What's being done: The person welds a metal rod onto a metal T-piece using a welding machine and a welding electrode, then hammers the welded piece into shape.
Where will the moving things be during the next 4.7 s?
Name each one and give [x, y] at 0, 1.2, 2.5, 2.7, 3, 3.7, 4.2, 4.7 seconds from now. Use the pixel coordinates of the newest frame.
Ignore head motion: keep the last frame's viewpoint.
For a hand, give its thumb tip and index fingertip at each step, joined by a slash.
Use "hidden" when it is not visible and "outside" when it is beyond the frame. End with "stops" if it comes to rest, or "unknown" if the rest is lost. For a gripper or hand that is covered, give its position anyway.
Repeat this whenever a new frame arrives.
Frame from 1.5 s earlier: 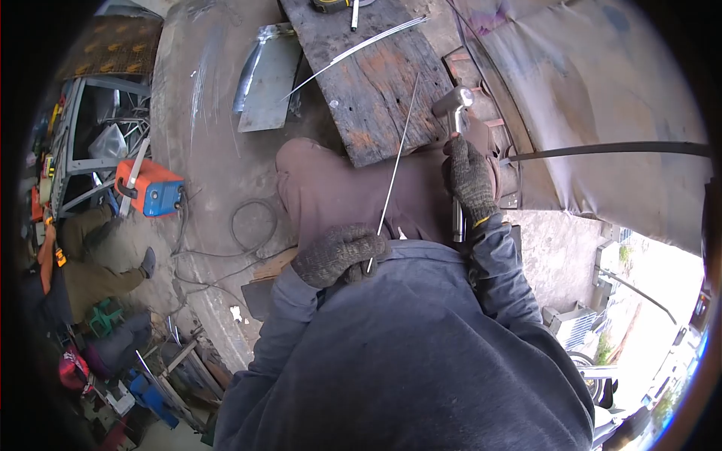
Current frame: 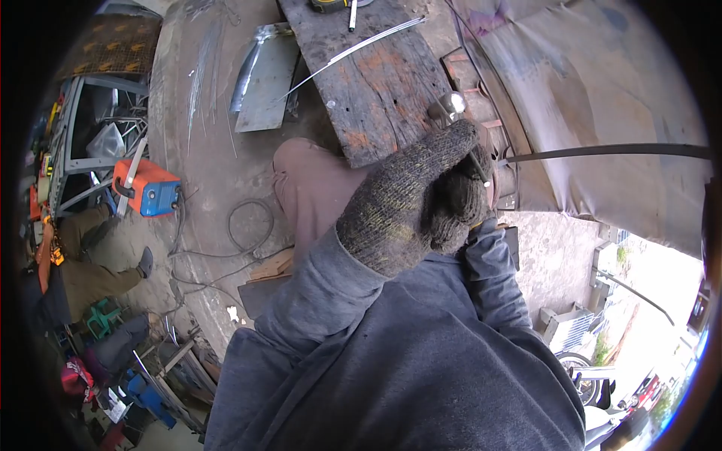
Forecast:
T-shaped steel hammer: [453, 115] [447, 122] [440, 108] [433, 107] [428, 111] [455, 123] stops
thin metal rod: [474, 159] [395, 158] [397, 160] [395, 164] [395, 161] [401, 174] [415, 182] [436, 162]
left hand: [431, 135]/[467, 138] [376, 250]/[379, 247] [375, 255]/[382, 250] [374, 255]/[380, 251] [375, 256]/[380, 253] [396, 201]/[402, 236] [394, 154]/[423, 172] [405, 139]/[442, 154]
right hand: [449, 149]/[442, 151] [445, 136]/[440, 149] [438, 120]/[433, 138] [429, 126]/[430, 139] [431, 122]/[432, 136] [452, 136]/[447, 152] [453, 140]/[447, 149] [454, 146]/[446, 145]

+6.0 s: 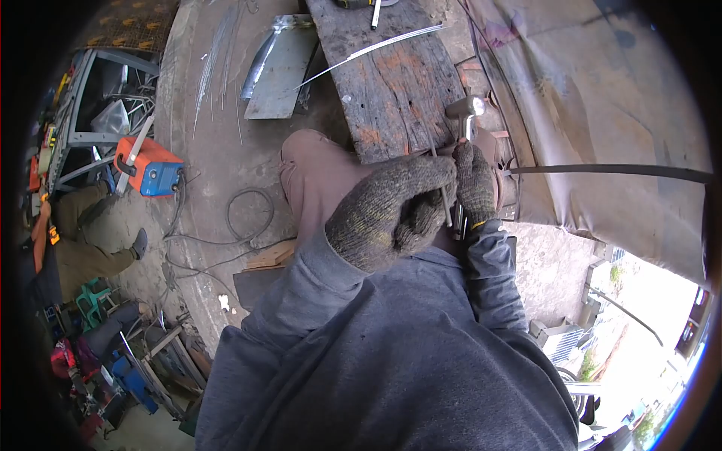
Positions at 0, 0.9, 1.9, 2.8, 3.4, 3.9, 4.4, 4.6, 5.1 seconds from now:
T-shaped steel hammer: [466, 133] [437, 89] [419, 76] [420, 77] [441, 101] [457, 124] [471, 116] stops
thin metal rod: [435, 158] [393, 159] [393, 153] [393, 157] [402, 167] [451, 137] [476, 142] [476, 135] [477, 134]
left hand: [422, 172]/[444, 181] [383, 237]/[381, 230] [386, 237]/[385, 226] [380, 238]/[387, 234] [394, 224]/[399, 231] [446, 192]/[463, 157] [459, 178]/[474, 127] [463, 176]/[474, 122] [468, 170]/[477, 116]
right hand: [460, 157]/[458, 145] [430, 110]/[434, 110] [413, 91]/[426, 105] [414, 90]/[428, 103] [440, 110]/[438, 126] [455, 139]/[440, 147] [477, 142]/[453, 152] [471, 141]/[451, 155] [467, 142]/[446, 155]

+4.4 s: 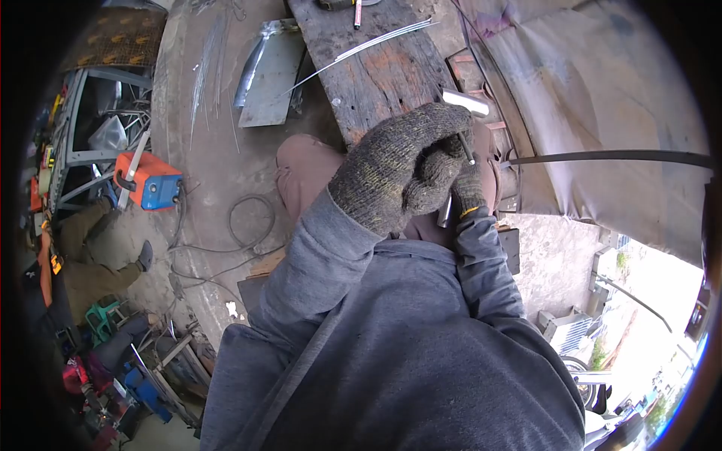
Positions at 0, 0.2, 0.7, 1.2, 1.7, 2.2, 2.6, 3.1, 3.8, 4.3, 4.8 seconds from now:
T-shaped steel hammer: [464, 109] [469, 109] [470, 109] [462, 119] [459, 127] [449, 99] [427, 79] [424, 80] [422, 85] [425, 92] [448, 105]
thin metal rod: [463, 139] [462, 132] [462, 132] [455, 151] [394, 148] [395, 149] [395, 148] [394, 150] [396, 151] [395, 150] [413, 154]
left hand: [448, 177]/[460, 123] [452, 176]/[460, 119] [454, 170]/[461, 112] [433, 159]/[457, 144] [375, 236]/[381, 223] [381, 244]/[386, 225] [380, 246]/[389, 224] [382, 246]/[391, 228] [384, 247]/[392, 226] [382, 251]/[392, 230] [405, 172]/[427, 187]
right hand: [471, 136]/[448, 148] [465, 135]/[446, 150] [461, 137]/[441, 151] [457, 142]/[446, 153] [467, 134]/[446, 150] [435, 112]/[445, 115] [422, 96]/[438, 92] [420, 102]/[435, 97] [423, 99]/[431, 103] [423, 109]/[432, 112] [441, 125]/[448, 119]

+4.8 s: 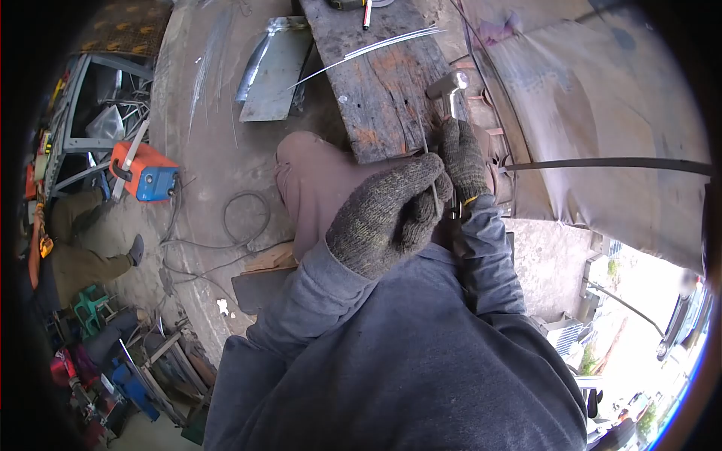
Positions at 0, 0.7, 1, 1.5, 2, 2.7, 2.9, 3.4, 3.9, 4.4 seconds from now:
thin metal rod: [426, 149] [448, 133] [442, 120] [434, 117] [443, 121] [426, 166] [395, 174] [391, 167] stops
left hand: [418, 166]/[439, 182] [424, 111]/[456, 121] [413, 101]/[457, 116] [413, 108]/[453, 118] [409, 110]/[447, 117] [401, 144]/[433, 154] [383, 206]/[400, 221] [386, 236]/[389, 250] [381, 236]/[384, 248] [378, 234]/[379, 247]

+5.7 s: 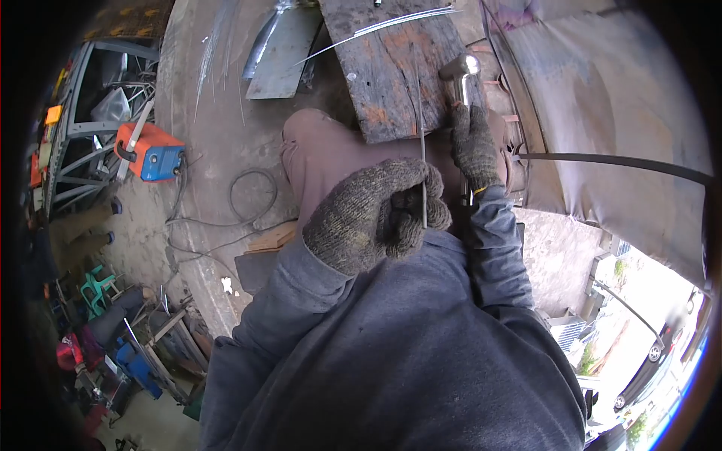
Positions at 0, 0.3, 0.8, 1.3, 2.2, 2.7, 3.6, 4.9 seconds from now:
T-shaped steel hammer: [463, 96] [464, 84] [469, 72] [462, 96] [431, 124] [432, 116] [427, 93] [462, 61]
thin metal rod: [423, 147] [464, 106] [474, 96] [426, 160] [409, 136] [409, 136] [409, 135] [470, 87]
left hand: [408, 164]/[435, 187] [432, 99]/[469, 110] [445, 83]/[480, 92] [423, 195]/[438, 215] [396, 214]/[401, 216] [398, 221]/[403, 216] [397, 216]/[402, 206] [435, 88]/[474, 86]
right hand: [455, 111]/[466, 105] [456, 108]/[471, 97] [459, 115]/[463, 110] [456, 111]/[464, 105] [434, 144]/[436, 145] [442, 135]/[450, 137] [423, 110]/[433, 111] [455, 83]/[465, 80]

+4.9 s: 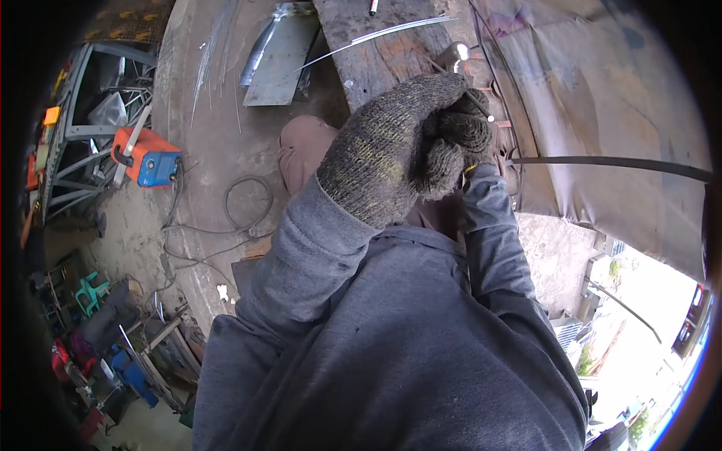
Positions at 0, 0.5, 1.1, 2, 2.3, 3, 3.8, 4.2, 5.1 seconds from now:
T-shaped steel hammer: [456, 68] [455, 68] [453, 82] [434, 101] stops
thin metal rod: [465, 91] [462, 85] [430, 155] [415, 172] [420, 167] [461, 108] [450, 124] [435, 129] [432, 133]
left hand: [432, 92]/[469, 91] [432, 87]/[471, 92] [426, 199]/[437, 209] [428, 198]/[440, 222] [421, 199]/[442, 202] [375, 120]/[372, 119] [410, 115]/[408, 84] [407, 117]/[411, 95] [412, 127]/[407, 106]
right hand: [449, 89]/[458, 86] [444, 107]/[457, 95] [448, 94]/[457, 97] [463, 167]/[473, 128] [457, 246]/[460, 195] [489, 140]/[510, 108] [465, 171]/[477, 133] [454, 188]/[460, 146] [473, 164]/[470, 155]

